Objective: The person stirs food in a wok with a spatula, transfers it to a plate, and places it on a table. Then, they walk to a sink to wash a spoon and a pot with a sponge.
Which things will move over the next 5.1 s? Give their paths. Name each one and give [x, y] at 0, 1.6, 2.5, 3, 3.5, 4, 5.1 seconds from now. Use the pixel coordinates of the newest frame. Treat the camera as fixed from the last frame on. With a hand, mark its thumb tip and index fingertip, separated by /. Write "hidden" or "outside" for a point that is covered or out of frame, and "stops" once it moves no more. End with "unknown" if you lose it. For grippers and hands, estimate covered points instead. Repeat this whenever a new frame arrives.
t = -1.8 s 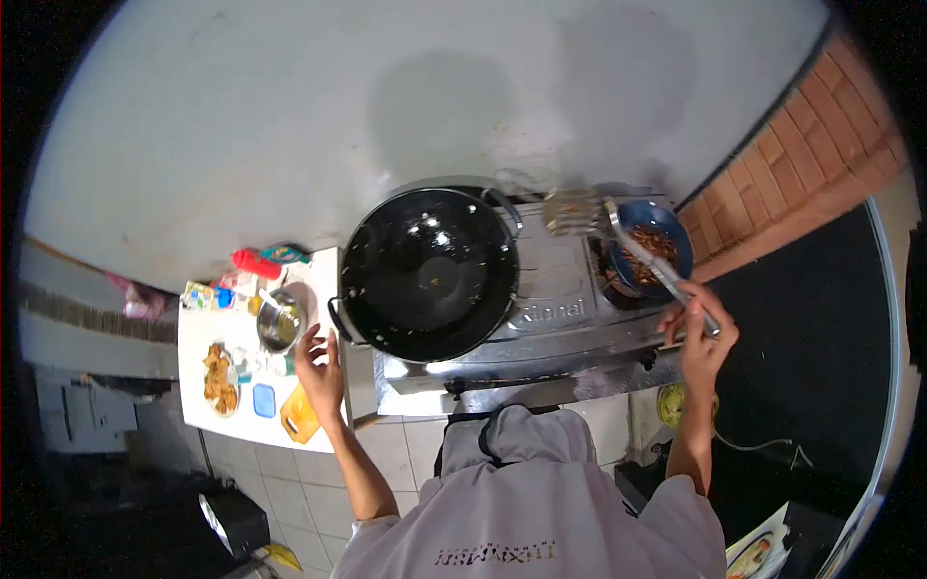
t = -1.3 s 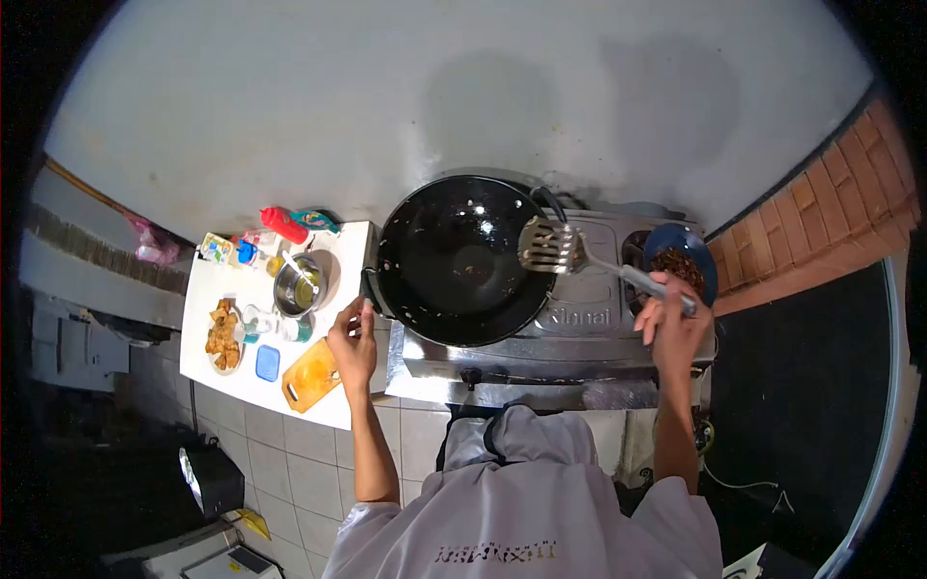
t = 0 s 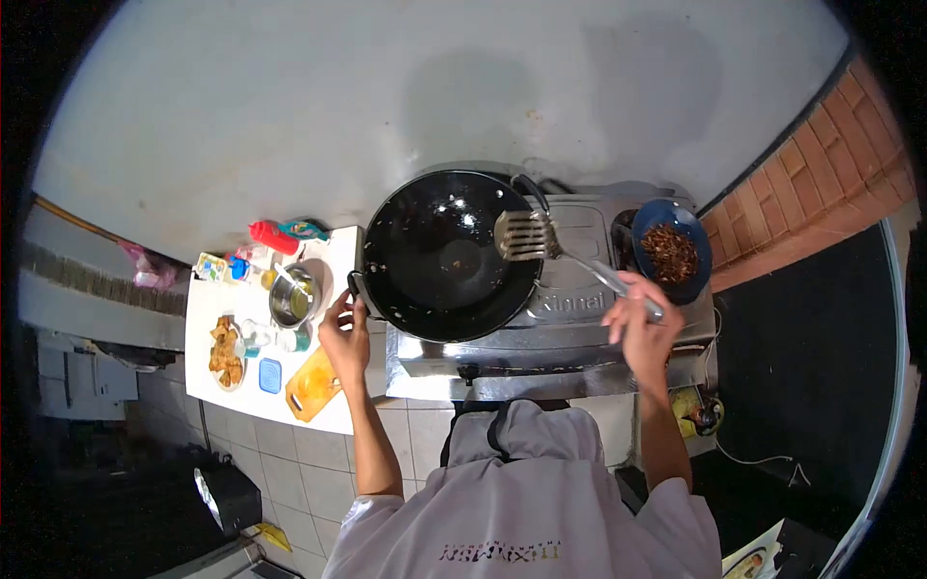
metal slotted spatula: [568, 256] [532, 270] stops
blue plate of fried food: [671, 250] [671, 250] [671, 250] [669, 247] [670, 251] [683, 262] [264, 490]
left hand: [361, 296]/[348, 285] [377, 395]/[374, 387] [485, 462]/[492, 441] [605, 366]/[608, 353] [641, 329]/[642, 319] [583, 357]/[591, 330] [264, 515]/[274, 493]
right hand: [632, 285]/[619, 273] [506, 341]/[489, 332] [644, 413]/[635, 402] [697, 271]/[691, 273] [696, 271]/[694, 265] [734, 278]/[736, 264] [268, 465]/[264, 456]

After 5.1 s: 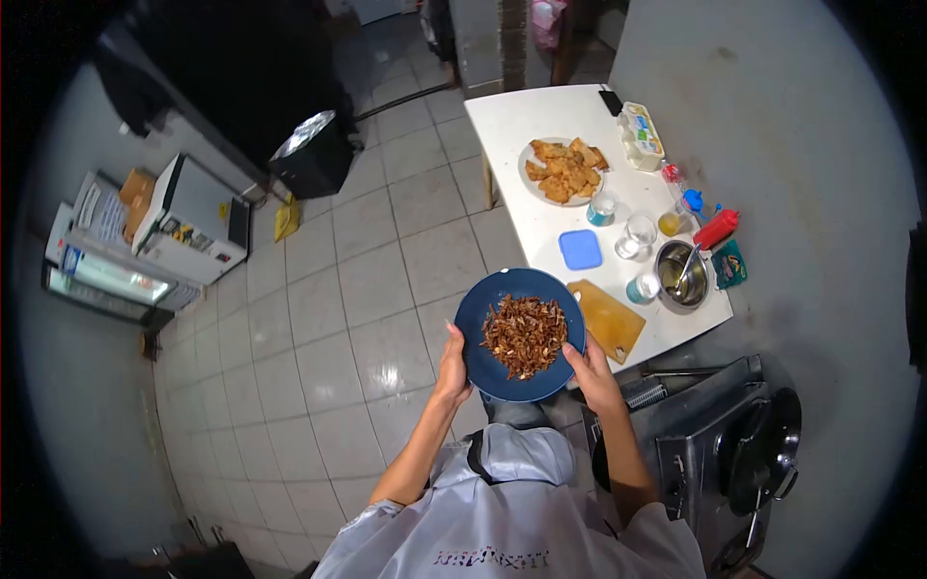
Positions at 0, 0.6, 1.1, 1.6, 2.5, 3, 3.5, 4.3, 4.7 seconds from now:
blue plate of fried food: [519, 334] [531, 190] [541, 124] [578, 114] [572, 112] [572, 112] [572, 112] hidden hidden
left hand: [447, 320]/[477, 318] [483, 167]/[504, 185] [520, 109]/[524, 125] [564, 96]/[564, 108] [519, 92]/[520, 96] [455, 85]/[462, 79] outside/[498, 4] outside outside
right hand: [567, 339]/[564, 321] [568, 203]/[564, 206] [567, 136]/[567, 145] [572, 154]/[566, 161] [529, 128]/[523, 130] [469, 88]/[474, 89] [507, 44]/[507, 42] [636, 22]/[632, 24] [658, 12]/[655, 13]

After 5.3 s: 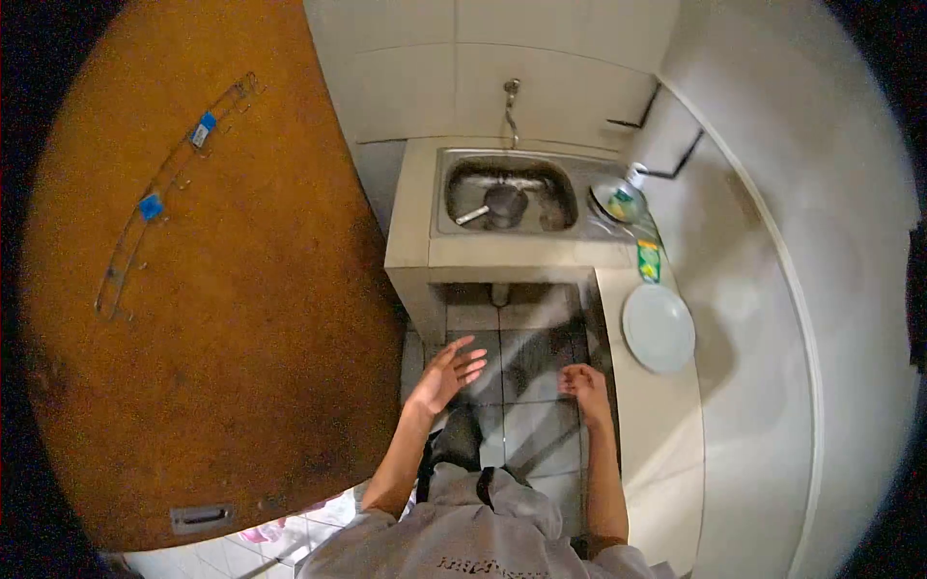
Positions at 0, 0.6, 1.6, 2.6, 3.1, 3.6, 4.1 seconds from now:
left hand: [452, 343]/[470, 335] [506, 191]/[515, 193] [501, 172]/[509, 173] [522, 167]/[516, 171] [506, 165]/[507, 172] [480, 221]/[465, 223] [496, 202]/[492, 207]
right hand: [574, 365]/[565, 369] [534, 128]/[537, 129] [532, 131]/[528, 137] [541, 182]/[532, 187] [520, 192]/[522, 185] [524, 211]/[525, 210] [526, 218]/[527, 216]

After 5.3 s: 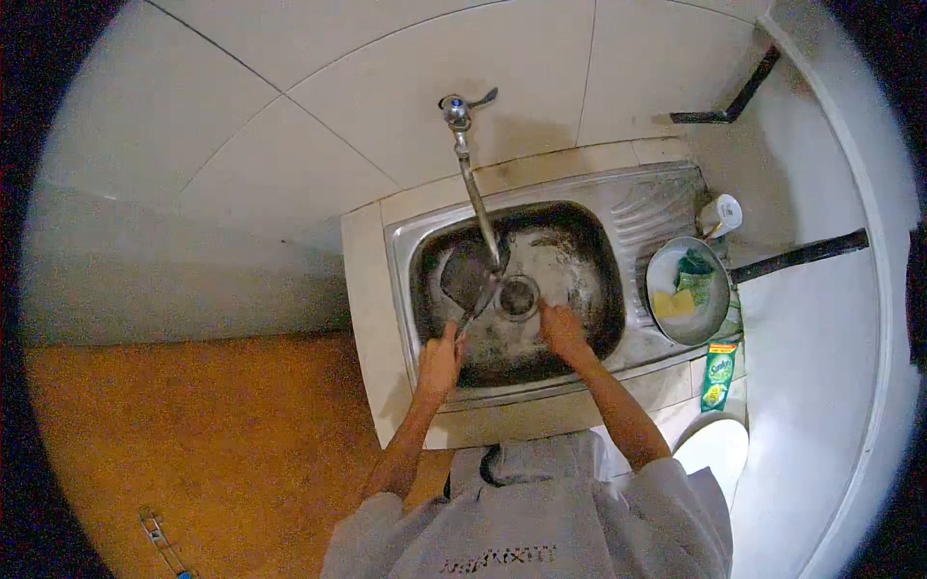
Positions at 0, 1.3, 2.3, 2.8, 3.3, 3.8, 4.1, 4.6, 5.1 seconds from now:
small dark pot with white handle: [472, 275] [510, 276] stops
metal spoon: [537, 295] [563, 309] [511, 251] [525, 294] [520, 301] [514, 308] [518, 305] [522, 300] [527, 295]
yellow sponge: [674, 304] [674, 304] [672, 304] [569, 289] [522, 287] [526, 282] [526, 290] [523, 281] [544, 294]
left hand: [461, 338]/[452, 330] [501, 236]/[509, 250] [504, 253]/[516, 264] [520, 304]/[532, 308] [516, 310]/[519, 315] [506, 313]/[509, 317] stops
right hand: [547, 321]/[543, 300] [570, 334]/[569, 332] [670, 306]/[686, 286] [579, 292]/[582, 289] [518, 301]/[530, 297] [524, 284]/[530, 281] [528, 285]/[533, 286] [525, 282]/[527, 267] [550, 267]/[537, 273]

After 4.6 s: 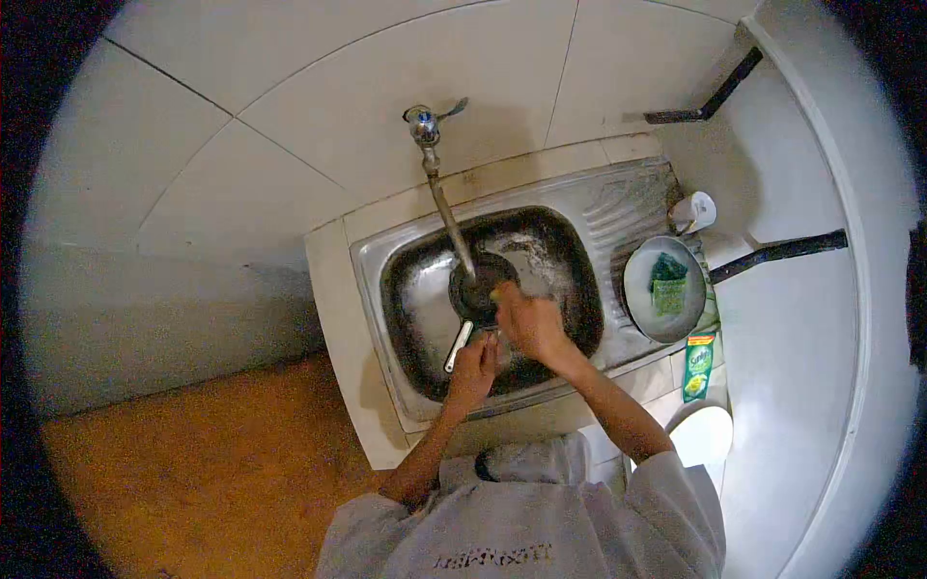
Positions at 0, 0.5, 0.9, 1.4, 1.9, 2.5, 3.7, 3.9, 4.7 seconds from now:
metal spoon: [501, 316] [506, 311] [509, 311] [506, 314] [503, 317] [473, 330] [497, 324] [501, 322] hidden
yellow sponge: [500, 295] [522, 305] hidden hidden hidden hidden [498, 306] [506, 297] [502, 300]
left hand: [494, 336]/[493, 338] [493, 334]/[492, 339] [497, 339]/[494, 343] [501, 338]/[498, 343] [501, 340]/[500, 341] [458, 359]/[460, 359] [493, 335]/[492, 332] [493, 328]/[494, 326] [491, 323]/[494, 342]
right hand: [502, 297]/[504, 282] [526, 278]/[513, 286] [525, 273]/[513, 287] [517, 262]/[512, 289] [522, 266]/[511, 296] [558, 254]/[564, 268] [505, 302]/[504, 288] stops

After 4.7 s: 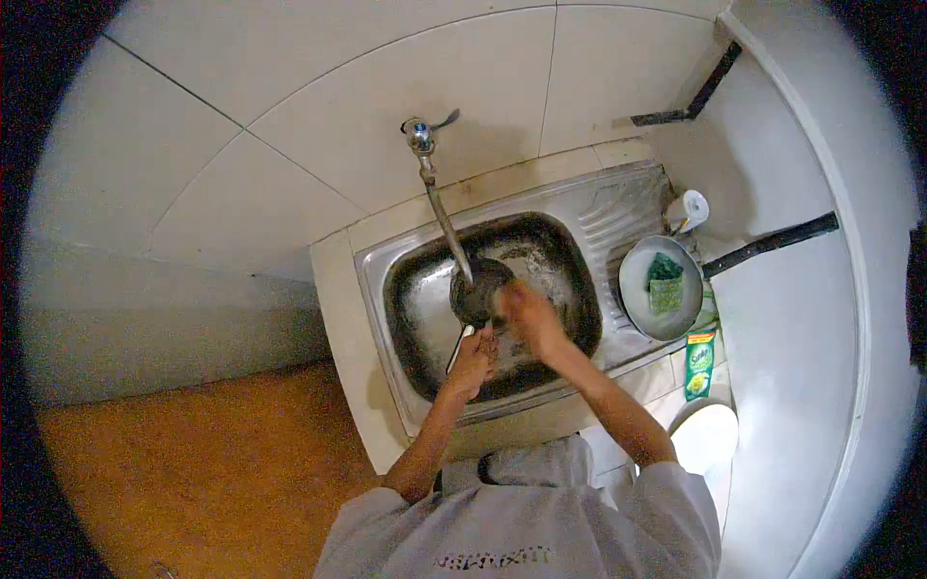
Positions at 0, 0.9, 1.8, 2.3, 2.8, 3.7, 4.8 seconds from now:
metal spoon: hidden [483, 304] [493, 291] [501, 302] [497, 325] [500, 323] hidden
yellow sponge: [500, 301] [543, 277] [482, 314] [492, 311] [502, 308] [512, 295] hidden
left hand: [489, 324]/[493, 343] [474, 323]/[485, 342] [487, 329]/[489, 328] [483, 339]/[484, 343] [487, 338]/[489, 345] [483, 354]/[484, 362] [487, 350]/[490, 358]
right hand: [506, 303]/[500, 287] [543, 270]/[548, 262] [488, 314]/[484, 297] [498, 328]/[489, 309] [505, 321]/[499, 301] [512, 310]/[504, 298] [490, 326]/[487, 315]

